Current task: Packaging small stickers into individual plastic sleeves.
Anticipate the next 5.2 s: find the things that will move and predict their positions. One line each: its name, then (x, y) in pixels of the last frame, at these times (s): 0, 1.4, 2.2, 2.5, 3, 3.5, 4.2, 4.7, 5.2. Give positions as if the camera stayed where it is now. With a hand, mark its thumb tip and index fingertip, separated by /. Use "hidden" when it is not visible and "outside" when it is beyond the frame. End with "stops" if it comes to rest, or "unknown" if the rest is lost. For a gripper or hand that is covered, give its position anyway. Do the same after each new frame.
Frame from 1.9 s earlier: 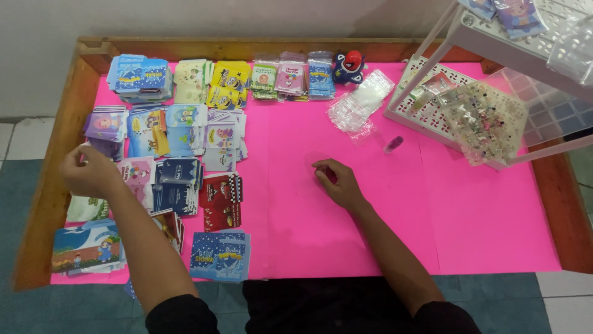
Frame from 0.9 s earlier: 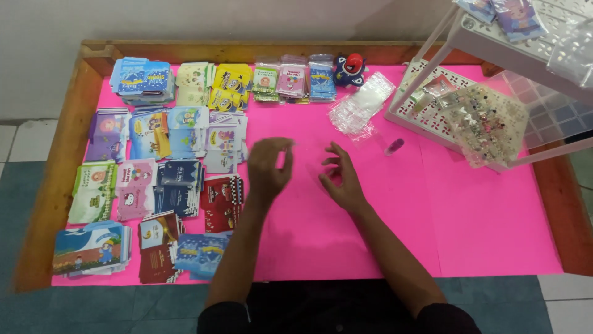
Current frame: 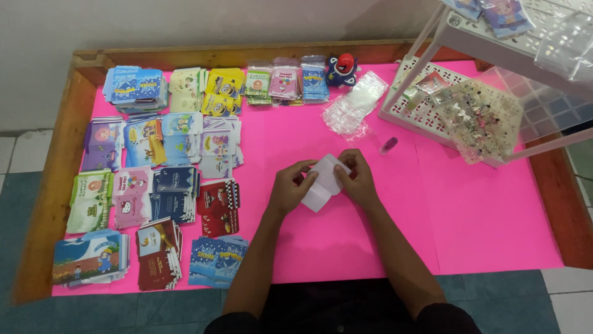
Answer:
green printed paper envelope: (323, 182) (319, 157) (320, 160) (320, 160) (319, 159) (319, 160) (318, 159) (319, 165) (317, 171)
left hand: (316, 173)/(315, 162) (315, 178)/(314, 177) (310, 179)/(310, 171) (314, 181)/(321, 181) (312, 183)/(321, 184) (311, 183)/(323, 185) (309, 179)/(309, 163) (310, 180)/(301, 161) (305, 176)/(297, 149)
right hand: (337, 166)/(339, 159) (322, 178)/(322, 175) (331, 178)/(333, 160) (332, 178)/(335, 159) (335, 175)/(333, 162) (332, 177)/(335, 165) (335, 165)/(338, 151) (331, 165)/(336, 155) (373, 150)/(384, 146)

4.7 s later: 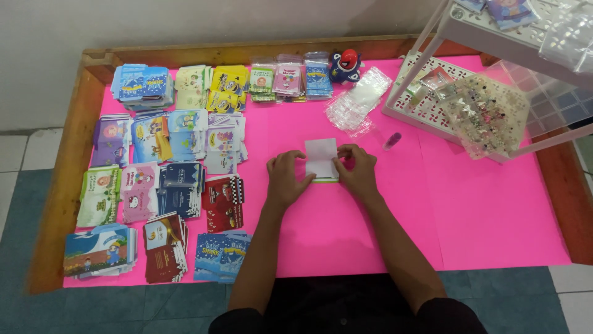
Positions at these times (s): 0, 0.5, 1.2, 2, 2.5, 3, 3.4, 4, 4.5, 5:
green printed paper envelope: (322, 161) (320, 167) (317, 167) (314, 165) (315, 167) (315, 166) (314, 167) (312, 168) (313, 164) (320, 164)
purple glue stick: (393, 141) (393, 141) (346, 163) (326, 169) (340, 163) (337, 165) (344, 161) (329, 155) (374, 146) (397, 141)
left hand: (313, 176)/(304, 158) (308, 172)/(300, 146) (303, 170)/(304, 163) (303, 168)/(305, 163) (303, 168)/(305, 162) (303, 168)/(304, 162) (302, 166)/(301, 161) (303, 165)/(301, 160) (318, 171)/(303, 149) (321, 180)/(322, 171)
right hand: (335, 161)/(339, 151) (375, 146)/(386, 142) (338, 165)/(342, 151) (318, 176)/(320, 165) (333, 167)/(338, 158) (328, 169)/(335, 161) (337, 164)/(343, 158) (322, 158)/(330, 152) (367, 151)/(371, 141) (388, 146)/(398, 136)

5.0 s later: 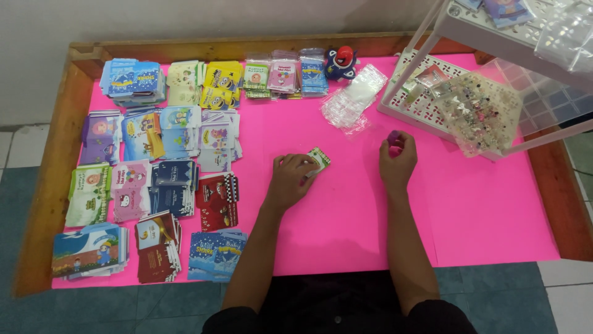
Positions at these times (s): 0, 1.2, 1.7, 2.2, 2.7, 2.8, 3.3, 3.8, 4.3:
green printed paper envelope: (316, 161) (317, 163) (305, 168) (305, 168) (310, 170) (311, 163) (303, 155) (314, 161) (304, 155)
left hand: (317, 177)/(318, 169) (315, 170)/(319, 163) (305, 174)/(303, 162) (298, 176)/(297, 161) (296, 177)/(302, 172) (297, 171)/(305, 165) (309, 160)/(312, 167) (313, 169)/(311, 164) (305, 160)/(303, 163)
right hand: (385, 144)/(394, 134) (321, 162)/(317, 149) (315, 171)/(313, 153) (316, 173)/(313, 153) (314, 174)/(315, 160) (318, 169)/(322, 161) (305, 182)/(309, 168) (323, 164)/(324, 163) (343, 113)/(348, 97)

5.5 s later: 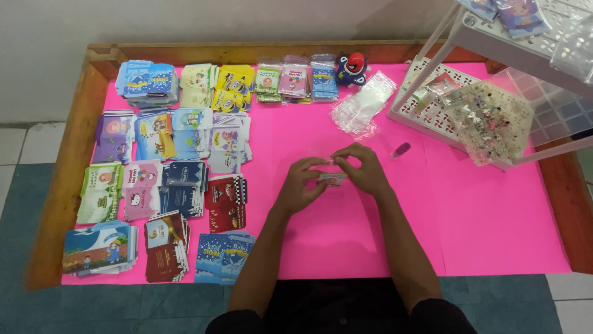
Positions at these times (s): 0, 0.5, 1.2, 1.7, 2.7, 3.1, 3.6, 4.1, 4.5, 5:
green printed paper envelope: (331, 178) (324, 169) (315, 185) (331, 171) (333, 160) (330, 169) (318, 188) (312, 164) (299, 102) (253, 82)
clear plastic sleeve: (326, 167) (323, 159) (310, 163) (316, 168) (322, 177) (327, 173) (319, 185) (313, 158) (300, 98) (254, 79)
left hand: (330, 182)/(331, 179) (323, 173)/(324, 166) (303, 160)/(308, 152) (310, 164)/(312, 160) (318, 171)/(321, 169) (321, 172)/(324, 169) (319, 169)/(322, 164) (306, 158)/(308, 158) (284, 153)/(289, 149) (277, 155)/(286, 154)
right hand: (337, 162)/(334, 158) (331, 168)/(333, 161) (324, 187)/(324, 182) (338, 172)/(339, 171) (335, 163)/(340, 163) (335, 163)/(337, 151) (326, 176)/(324, 170) (321, 173)/(328, 165) (312, 112)/(312, 103) (267, 94)/(267, 83)

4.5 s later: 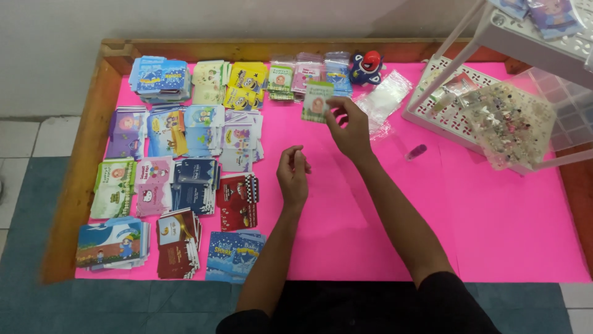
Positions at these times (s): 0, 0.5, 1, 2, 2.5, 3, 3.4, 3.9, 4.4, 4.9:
green printed paper envelope: (317, 102) (271, 81) (279, 80) stops
clear plastic sleeve: (318, 98) (271, 78) (280, 77) stops
pink printed paper envelope: (153, 186) (153, 186) (153, 186) (153, 186) (158, 172) (155, 174) (269, 139) (341, 171) (333, 146) (334, 152)
left hand: (298, 153)/(303, 149) (290, 155)/(299, 154) (297, 164)/(304, 162) (188, 155)/(195, 151) (176, 170)/(152, 172) (151, 171)/(149, 170) (243, 130)/(256, 134) (323, 156)/(329, 158) (339, 167)/(343, 155) (317, 162)/(327, 161)
right hand: (327, 112)/(327, 103) (280, 92)/(280, 81) (268, 228)/(258, 226) (278, 226)/(246, 243) (302, 204)/(281, 203) (340, 186)/(322, 175) (342, 173)/(340, 153) (359, 162)/(353, 160) (356, 165)/(350, 147) (350, 170)/(349, 165)

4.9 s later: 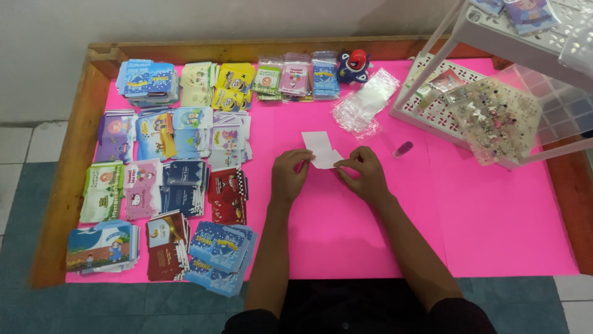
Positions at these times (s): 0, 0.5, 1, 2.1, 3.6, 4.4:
left hand: (306, 160)/(315, 159) (322, 177)/(318, 174) (316, 177)/(315, 169) (333, 176)/(331, 174) (312, 159)/(304, 151) (304, 162)/(304, 156)
right hand: (338, 168)/(337, 163) (327, 176)/(328, 171) (329, 176)/(331, 163) (344, 176)/(343, 172) (339, 181)/(337, 163) (393, 148)/(413, 144)

